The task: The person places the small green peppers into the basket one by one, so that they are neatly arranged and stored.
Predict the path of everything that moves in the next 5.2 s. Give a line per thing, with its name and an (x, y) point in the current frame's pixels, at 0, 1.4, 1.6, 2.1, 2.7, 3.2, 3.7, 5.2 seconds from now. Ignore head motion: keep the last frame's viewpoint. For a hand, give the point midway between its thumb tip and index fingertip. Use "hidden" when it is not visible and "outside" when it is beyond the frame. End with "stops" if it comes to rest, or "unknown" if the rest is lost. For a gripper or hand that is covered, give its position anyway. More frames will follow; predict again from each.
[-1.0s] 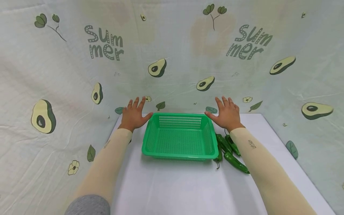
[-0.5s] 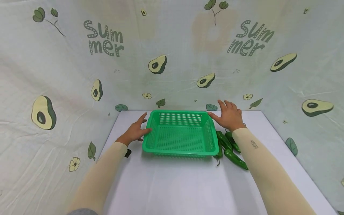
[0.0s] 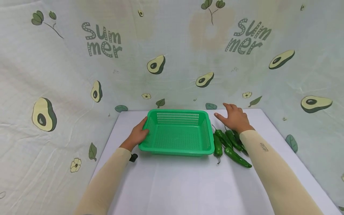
short green pepper: (237, 136) (233, 127) (233, 127) (233, 128) (234, 128) (233, 128) (233, 128) (227, 119)
right hand: (223, 109) (234, 126) (235, 125) (234, 127) (233, 127) (233, 128) (233, 129) (226, 116)

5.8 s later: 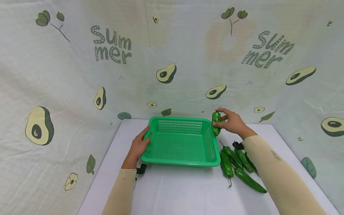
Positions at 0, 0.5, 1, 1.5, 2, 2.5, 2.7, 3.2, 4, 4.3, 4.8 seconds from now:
short green pepper: (216, 124) (202, 125) (185, 125) (169, 127) (158, 129) (157, 137) (158, 139) (156, 143) stops
right hand: (217, 118) (201, 119) (184, 119) (167, 122) (157, 123) (155, 132) (156, 135) (158, 138) stops

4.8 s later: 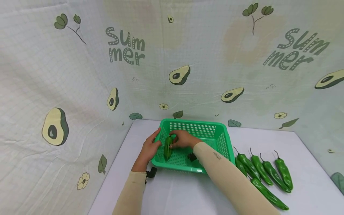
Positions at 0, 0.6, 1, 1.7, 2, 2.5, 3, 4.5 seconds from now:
right hand: (170, 142) (175, 143) (188, 136) (231, 137) (251, 146) (283, 162) (288, 165) (283, 167)

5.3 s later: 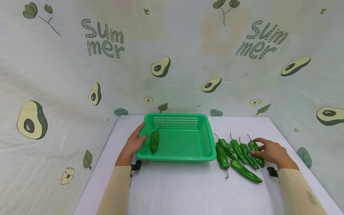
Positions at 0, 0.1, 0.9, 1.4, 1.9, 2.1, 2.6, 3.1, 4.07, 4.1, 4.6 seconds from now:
slender green pepper: (256, 153) (257, 154) (257, 154) (257, 150) (252, 145) (248, 142) (231, 135) (214, 129) (175, 126) (174, 126) (163, 128)
right hand: (257, 149) (256, 149) (260, 148) (260, 144) (255, 139) (250, 136) (234, 128) (217, 121) (177, 119) (176, 119) (164, 122)

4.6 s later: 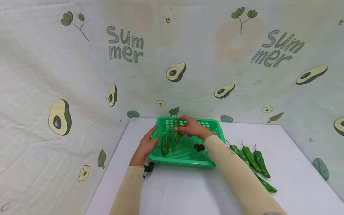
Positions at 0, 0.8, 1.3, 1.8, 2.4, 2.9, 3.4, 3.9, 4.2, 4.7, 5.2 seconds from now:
slender green pepper: (177, 131) (171, 138) (173, 144) stops
right hand: (177, 124) (171, 132) (173, 138) stops

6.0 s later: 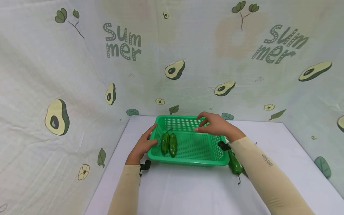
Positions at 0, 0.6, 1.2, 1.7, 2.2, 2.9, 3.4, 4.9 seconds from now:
right hand: (198, 126) (245, 142) (260, 161) (255, 170) (253, 169) (250, 168) (250, 170) (251, 164)

